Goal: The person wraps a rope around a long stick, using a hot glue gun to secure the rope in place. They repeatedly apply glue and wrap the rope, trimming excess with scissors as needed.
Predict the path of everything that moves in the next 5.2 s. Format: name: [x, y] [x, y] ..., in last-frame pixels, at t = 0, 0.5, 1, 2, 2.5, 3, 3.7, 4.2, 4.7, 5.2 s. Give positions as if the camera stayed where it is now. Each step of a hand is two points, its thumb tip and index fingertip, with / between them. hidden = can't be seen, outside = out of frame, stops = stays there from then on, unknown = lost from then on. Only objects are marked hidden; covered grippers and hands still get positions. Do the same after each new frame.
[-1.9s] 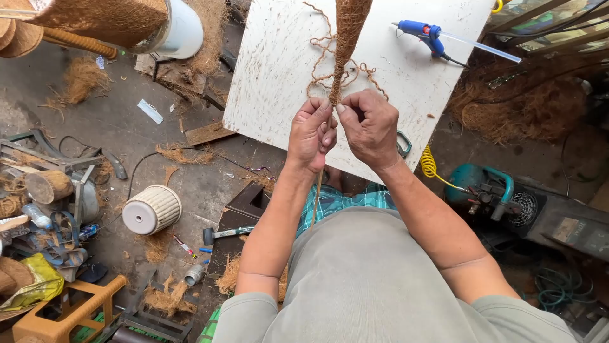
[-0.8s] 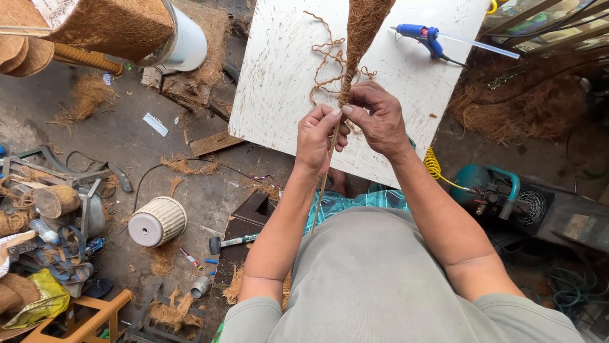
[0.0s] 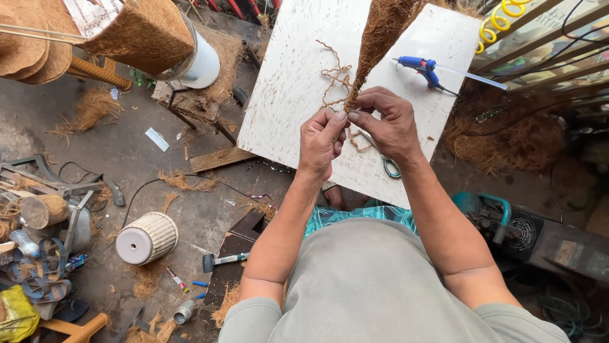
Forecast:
stick with cone-shaped coconut fiber head: [362, 74] [280, 81] [300, 89] [306, 97] [303, 98] [317, 98] [339, 98] [345, 99] stops
left hand: [343, 112]/[343, 124] [281, 119]/[290, 130] [293, 124]/[299, 135] [297, 129]/[305, 141] [294, 130]/[302, 142] [305, 130]/[312, 141] [323, 132]/[327, 144] [327, 133]/[330, 146] stops
right hand: [347, 113]/[354, 108] [383, 165]/[382, 156] [380, 179]/[379, 171] [379, 177]/[379, 173] [379, 177]/[379, 173] [350, 141]/[348, 151] [320, 136]/[320, 125] [328, 132]/[333, 135] [335, 121]/[332, 121] [333, 125]/[338, 130]

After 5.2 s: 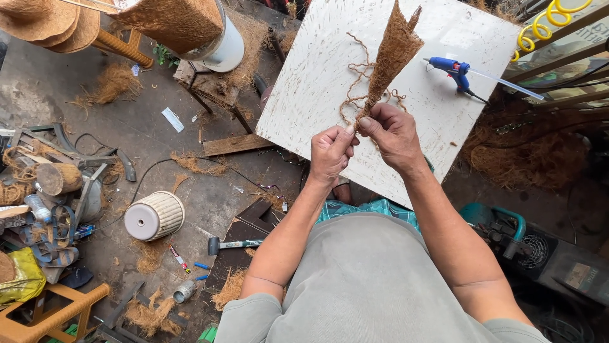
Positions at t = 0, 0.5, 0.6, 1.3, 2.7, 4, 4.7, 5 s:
stick with cone-shaped coconut fiber head: [374, 95] [373, 95] [373, 96] [374, 97] [389, 59] [457, 71] [454, 77] [455, 77]
blue hot glue gun: [452, 70] [452, 70] [452, 70] [452, 70] [452, 71] [494, 110] [489, 117] [490, 118]
left hand: [352, 127]/[356, 141] [352, 127]/[354, 138] [352, 127]/[354, 138] [349, 130]/[353, 140] [373, 123]/[375, 114] [428, 123]/[428, 118] [428, 127]/[427, 122] [428, 129]/[427, 123]
right hand: [361, 119]/[365, 124] [359, 119]/[356, 116] [363, 117]/[357, 113] [365, 115]/[358, 113] [446, 88]/[454, 76] [484, 124]/[487, 110] [479, 134]/[484, 117] [480, 134]/[485, 118]

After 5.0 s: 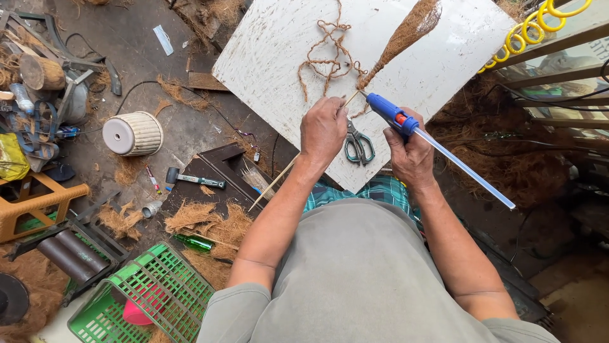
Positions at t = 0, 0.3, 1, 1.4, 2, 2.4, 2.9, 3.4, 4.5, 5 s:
stick with cone-shaped coconut fiber head: [383, 61] [384, 68] [378, 64] [372, 62] [373, 62] [373, 62] [334, 40] [299, 39] [232, 10] outside
brown twisted coir rope: [330, 57] [330, 57] [330, 57] [330, 57] [330, 57] [330, 57] [330, 57] [330, 57] [329, 63] [291, 42]
blue hot glue gun: [392, 114] [391, 116] [391, 117] [389, 116] [390, 114] [389, 114] [427, 75] [415, 49] stops
left hand: [344, 110]/[346, 104] [346, 114]/[347, 107] [345, 112]/[346, 109] [341, 109]/[345, 108] [342, 110]/[347, 110] [342, 110]/[346, 111] [313, 103]/[320, 97] [286, 100]/[293, 99] [228, 64]/[233, 66] [199, 53]/[209, 53]
right hand: [387, 130]/[397, 114] [385, 130]/[395, 114] [385, 131]/[394, 114] [384, 130]/[393, 114] [385, 127]/[393, 112] [384, 126]/[393, 113] [420, 92]/[425, 82] [408, 65]/[423, 44] [339, 1]/outside outside

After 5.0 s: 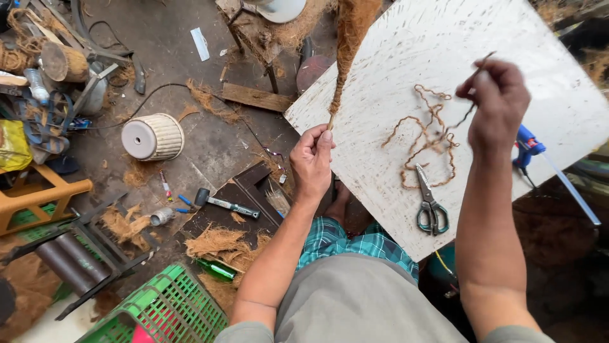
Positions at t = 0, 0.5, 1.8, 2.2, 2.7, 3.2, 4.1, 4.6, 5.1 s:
stick with cone-shaped coconut fiber head: [342, 76] [364, 84] [365, 119] [363, 123] [362, 123] [365, 125] [379, 131] [383, 130] [378, 128]
brown twisted coir rope: [430, 135] [367, 186] [347, 207] [350, 207] [354, 203] [357, 211] [366, 209] [365, 208] [363, 203]
left hand: [327, 134]/[330, 129] [346, 149]/[344, 142] [343, 172]/[337, 156] [341, 176]/[344, 164] [344, 177]/[345, 163] [349, 178]/[351, 164] [360, 182]/[356, 166] [363, 181]/[365, 165] [358, 175]/[360, 157]
right hand: [480, 75]/[476, 67] [380, 153]/[379, 152] [367, 166]/[370, 167] [369, 169]/[372, 169] [368, 164]/[371, 166] [362, 168]/[372, 139] [374, 167]/[389, 134] [376, 167]/[393, 135] [377, 169]/[387, 134]

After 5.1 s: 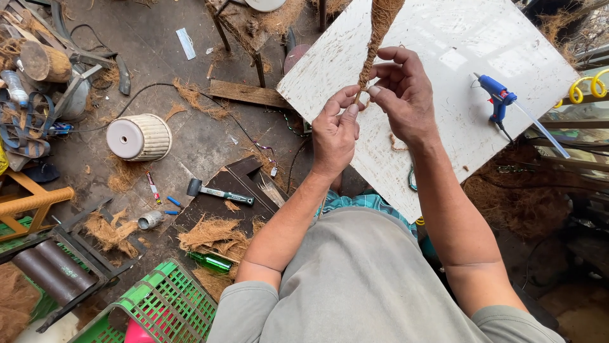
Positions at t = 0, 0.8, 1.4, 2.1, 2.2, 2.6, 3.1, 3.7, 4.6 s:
stick with cone-shaped coconut fiber head: [372, 51] [371, 52] [371, 53] [380, 52] [380, 52] [383, 52] [388, 53] [405, 54] [411, 56]
brown twisted coir rope: [365, 98] [366, 98] [364, 98] [369, 97] [369, 97] [372, 91] [376, 87] [399, 118] [399, 134]
left hand: [355, 105]/[356, 88] [353, 104]/[356, 88] [354, 102]/[355, 86] [362, 104]/[361, 85] [364, 104]/[360, 86] [369, 109]/[356, 98] [368, 107]/[364, 102] [376, 101]/[383, 100] [384, 97]/[381, 104]
right hand: [373, 90]/[381, 53] [370, 90]/[378, 56] [366, 90]/[378, 58] [371, 88]/[383, 60] [372, 90]/[384, 61] [375, 89]/[387, 61] [376, 87]/[395, 59] [394, 85]/[406, 59] [390, 95]/[403, 72]

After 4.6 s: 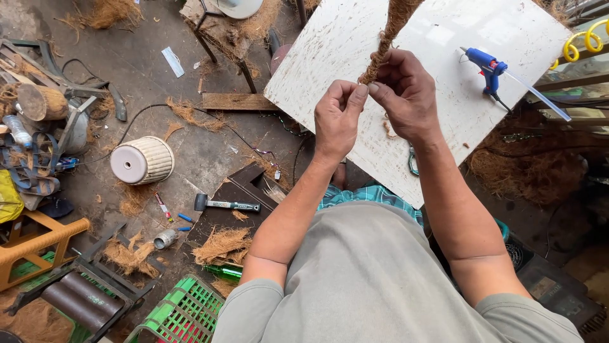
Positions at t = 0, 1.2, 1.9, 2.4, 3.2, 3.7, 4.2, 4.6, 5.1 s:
stick with cone-shaped coconut fiber head: [384, 44] [400, 47] [407, 50] [417, 52] [418, 54] [417, 49] [429, 51] [427, 54] [425, 58]
brown twisted coir rope: [385, 124] [388, 114] [389, 117] [390, 116] [385, 101] [387, 72] [387, 77] [383, 81] [379, 87]
left hand: [364, 89]/[362, 96] [373, 96]/[376, 108] [375, 100]/[378, 112] [378, 106]/[374, 113] [375, 106]/[375, 114] [375, 105]/[376, 107] [379, 106]/[376, 111] [377, 106]/[380, 118] [377, 109]/[382, 115]
right hand: [370, 86]/[379, 60] [380, 89]/[394, 59] [382, 94]/[384, 67] [382, 100]/[400, 75] [385, 97]/[378, 81] [378, 99]/[377, 88] [381, 96]/[394, 93] [386, 98]/[381, 92] [387, 97]/[384, 89]

